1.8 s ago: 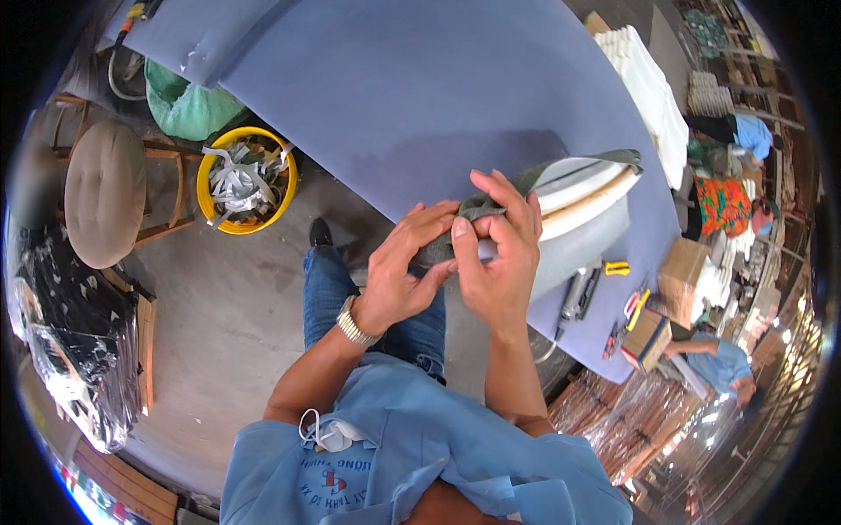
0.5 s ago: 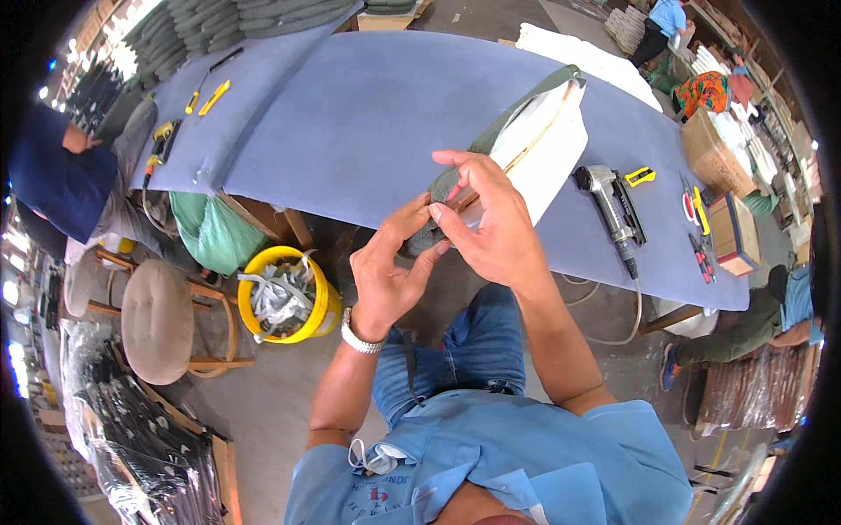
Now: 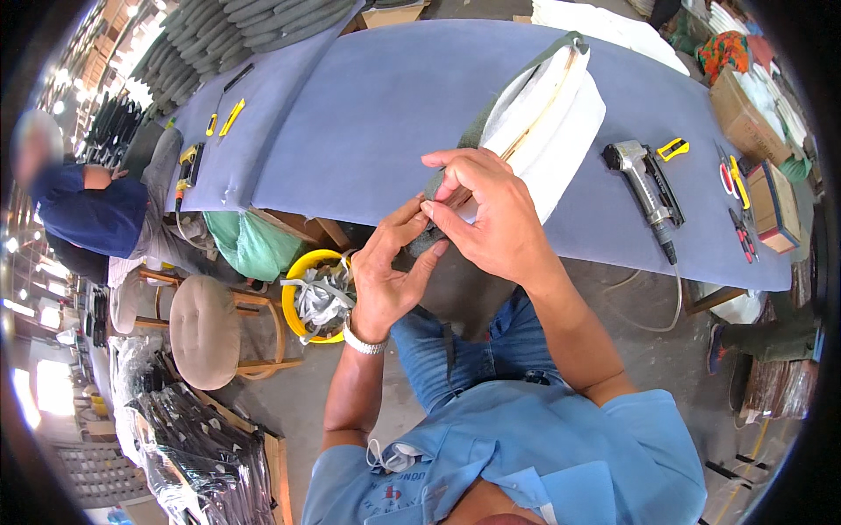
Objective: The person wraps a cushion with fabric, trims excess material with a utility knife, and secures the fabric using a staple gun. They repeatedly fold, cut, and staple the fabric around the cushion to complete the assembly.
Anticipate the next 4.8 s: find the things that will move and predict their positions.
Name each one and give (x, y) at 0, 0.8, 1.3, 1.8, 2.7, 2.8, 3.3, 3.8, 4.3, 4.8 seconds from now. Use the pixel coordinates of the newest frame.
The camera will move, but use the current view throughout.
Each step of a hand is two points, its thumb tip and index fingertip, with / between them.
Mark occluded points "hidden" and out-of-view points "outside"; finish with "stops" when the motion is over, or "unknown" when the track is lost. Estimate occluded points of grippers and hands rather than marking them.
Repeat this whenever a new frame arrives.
cushion with green fabric cover: (539, 125) (493, 133) (493, 139) (505, 132) (495, 129) (495, 129) (495, 129) (496, 129) (497, 133) (502, 146)
silver pneumatic staple gun: (644, 188) (640, 171) (621, 212) (505, 257) (478, 260) (481, 257) (485, 261) (481, 265) (476, 275) (499, 284)
left hand: (443, 246)/(423, 217) (428, 234)/(410, 204) (430, 238)/(415, 206) (432, 245)/(423, 208) (417, 247)/(406, 211) (416, 246)/(407, 209) (414, 245)/(406, 211) (414, 249)/(406, 213) (410, 263)/(405, 223) (426, 270)/(419, 222)
right hand: (435, 205)/(448, 190) (639, 191)/(648, 171) (610, 242)/(611, 220) (490, 295)/(491, 263) (469, 302)/(466, 280) (469, 300)/(466, 278) (468, 304)/(464, 280) (467, 311)/(465, 280) (468, 321)/(466, 285) (483, 331)/(478, 301)

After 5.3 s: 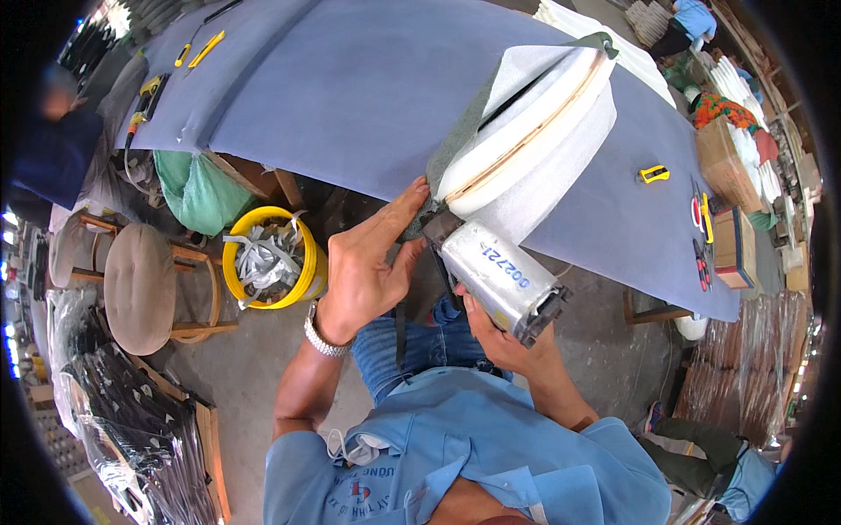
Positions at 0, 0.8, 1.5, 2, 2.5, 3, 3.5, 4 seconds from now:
cushion with green fabric cover: (528, 135) (499, 108) (549, 192) (544, 180) (529, 186) (496, 135) (486, 118) (492, 119)
silver pneumatic staple gun: (495, 278) (587, 249) (637, 220) stops
left hand: (411, 244)/(419, 190) (399, 204)/(378, 155) (468, 281)/(504, 211) (444, 255)/(467, 196) (350, 170)/(362, 125) (353, 122)/(354, 80) (383, 80)/(378, 58) (370, 74)/(365, 63)
right hand: (466, 306)/(464, 279) (565, 276)/(575, 255) (606, 250)/(562, 271) (516, 233)/(495, 280) (426, 165)/(403, 116) (373, 89)/(378, 85) (396, 61)/(379, 52) (396, 60)/(385, 54)

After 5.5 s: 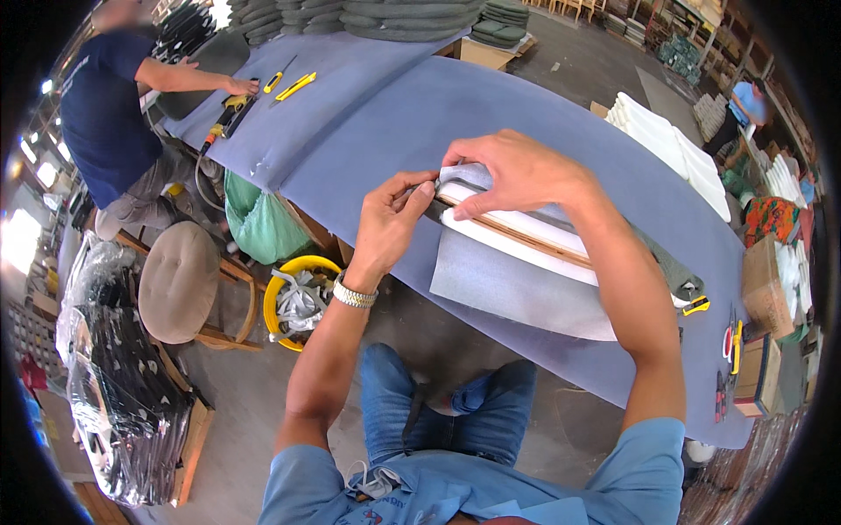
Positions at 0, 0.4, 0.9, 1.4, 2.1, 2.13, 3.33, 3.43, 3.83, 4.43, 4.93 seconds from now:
cushion with green fabric cover: (552, 256) (528, 285) (535, 292) (558, 286) (557, 269) (557, 267) (568, 312) (576, 323) (545, 295) (551, 298) (623, 362)
left hand: (430, 187)/(436, 178) (407, 228)/(414, 214) (420, 255)/(420, 221) (475, 268)/(467, 217) (464, 262)/(467, 220) (462, 262)/(466, 221) (460, 327)/(459, 264) (459, 342)/(468, 287) (390, 279)/(417, 236) (355, 294)/(354, 259) (616, 353)/(676, 319)
right hand: (455, 187)/(455, 176) (437, 220)/(438, 214) (444, 232)/(439, 216) (513, 234)/(498, 218) (490, 238)/(478, 224) (488, 238)/(477, 224) (485, 329)/(468, 324) (483, 350)/(470, 344) (693, 354)/(687, 334) (721, 294)/(681, 264) (747, 283)/(692, 249)

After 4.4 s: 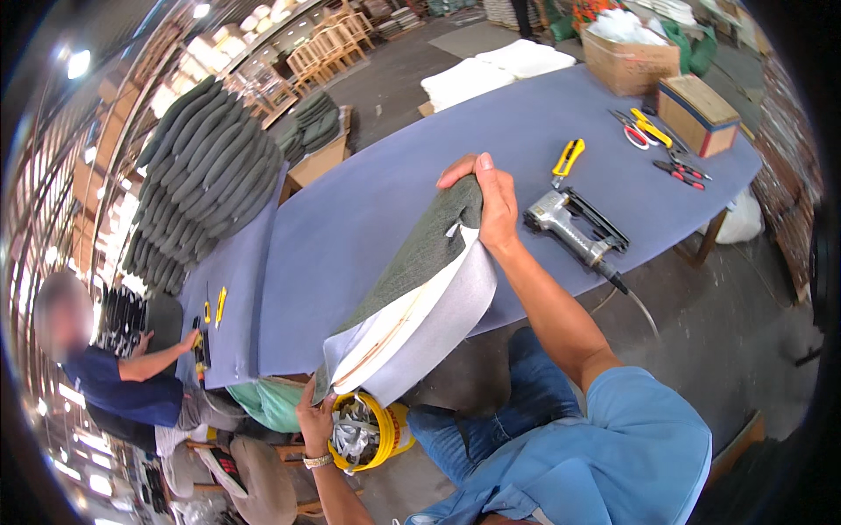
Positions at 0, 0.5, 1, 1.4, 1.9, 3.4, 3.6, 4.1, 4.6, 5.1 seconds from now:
cushion with green fabric cover: (410, 295) (403, 301) (422, 275) (431, 252) (404, 233) (418, 250) (420, 259) (438, 257) (452, 257) (377, 120)
yellow utility knife: (568, 159) (568, 159) (568, 159) (568, 159) (568, 159) (568, 159) (568, 159) (568, 159) (565, 171) (593, 163)
left hand: (335, 395)/(318, 376) (403, 299)/(383, 251) (430, 190)/(433, 190) (443, 167)/(439, 172) (418, 158)/(417, 164) (445, 177)/(450, 185) (461, 188)/(471, 179) (470, 206)/(484, 191) (517, 192)/(512, 217) (313, 60)/(332, 81)
right hand: (486, 156)/(442, 184) (413, 158)/(379, 196) (470, 189)/(466, 176) (486, 189)/(483, 183) (455, 160)/(456, 155) (471, 218)/(491, 205) (476, 211)/(491, 204) (563, 182)/(576, 190) (555, 191)/(575, 189) (578, 172)/(585, 178)

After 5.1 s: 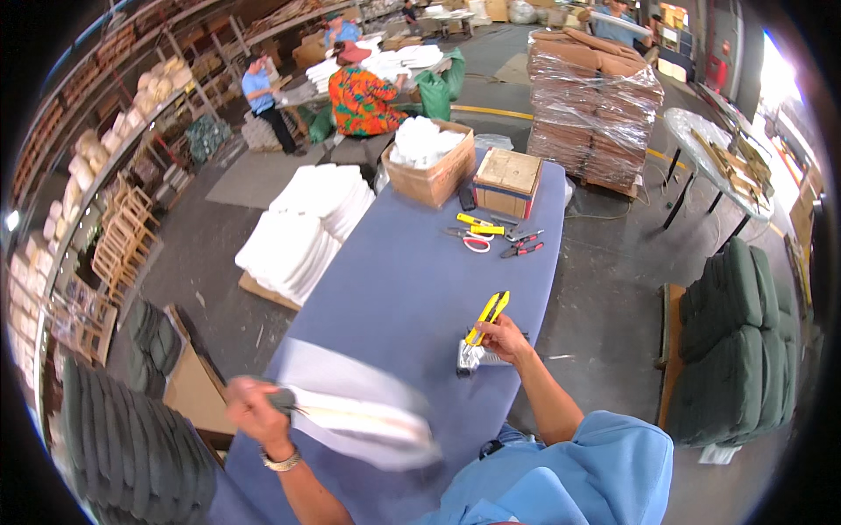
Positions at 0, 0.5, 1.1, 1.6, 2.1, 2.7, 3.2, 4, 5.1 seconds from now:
cushion with green fabric cover: (355, 409) (359, 384) (358, 383) (367, 395) (369, 391) (364, 390) (365, 399) stops
yellow utility knife: (488, 318) (416, 403) (390, 404) (404, 422) (415, 421) (414, 416) (404, 404) (382, 410) (384, 412)
left hand: (244, 383)/(270, 389) (365, 459)/(375, 457) (387, 433)/(378, 421) (404, 448)/(387, 435) (393, 454)/(385, 449) (399, 449)/(392, 453) (395, 449)/(395, 451) (398, 448)/(398, 451) (402, 450)/(402, 451)
right hand: (474, 324)/(478, 321) (415, 412)/(412, 408) (390, 414)/(410, 407) (410, 432)/(419, 426) (405, 435)/(413, 438) (410, 430)/(422, 432) (407, 402)/(398, 388) (376, 408)/(383, 394) (382, 416)/(390, 397)

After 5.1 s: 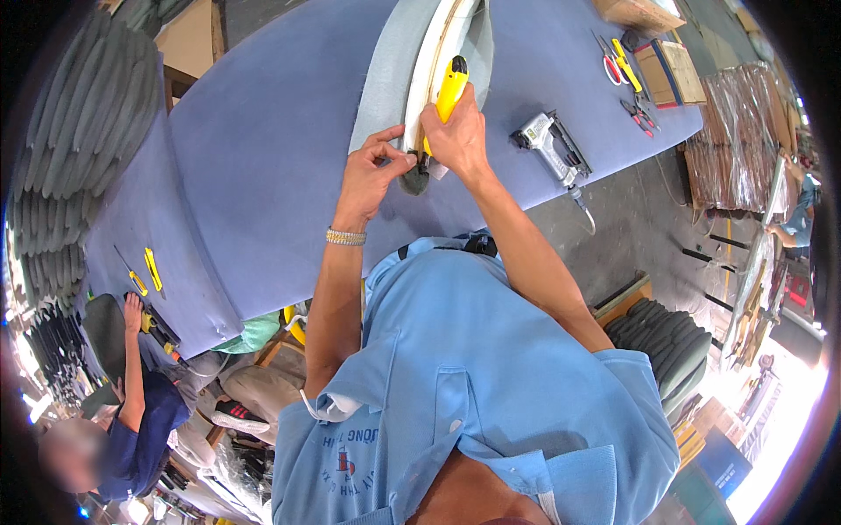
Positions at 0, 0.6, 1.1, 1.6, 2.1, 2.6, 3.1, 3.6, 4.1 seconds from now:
yellow utility knife: (447, 98) (460, 99) (466, 94) (459, 93) (472, 96) (439, 62) (553, 89) (567, 79) (578, 97)
left hand: (412, 160)/(409, 162) (417, 162)/(415, 165) (414, 161)/(411, 164) (409, 161)/(403, 166) (448, 159)/(440, 157) (440, 152)/(397, 127) (425, 166)/(385, 142) (424, 179)/(390, 156) (425, 173)/(383, 155)
right hand: (427, 105)/(449, 94) (440, 108)/(456, 101) (445, 102)/(462, 97) (437, 101)/(454, 92) (457, 93)/(462, 82) (421, 63)/(427, 54) (542, 90)/(540, 66) (553, 101)/(549, 87) (481, 123)/(472, 108)

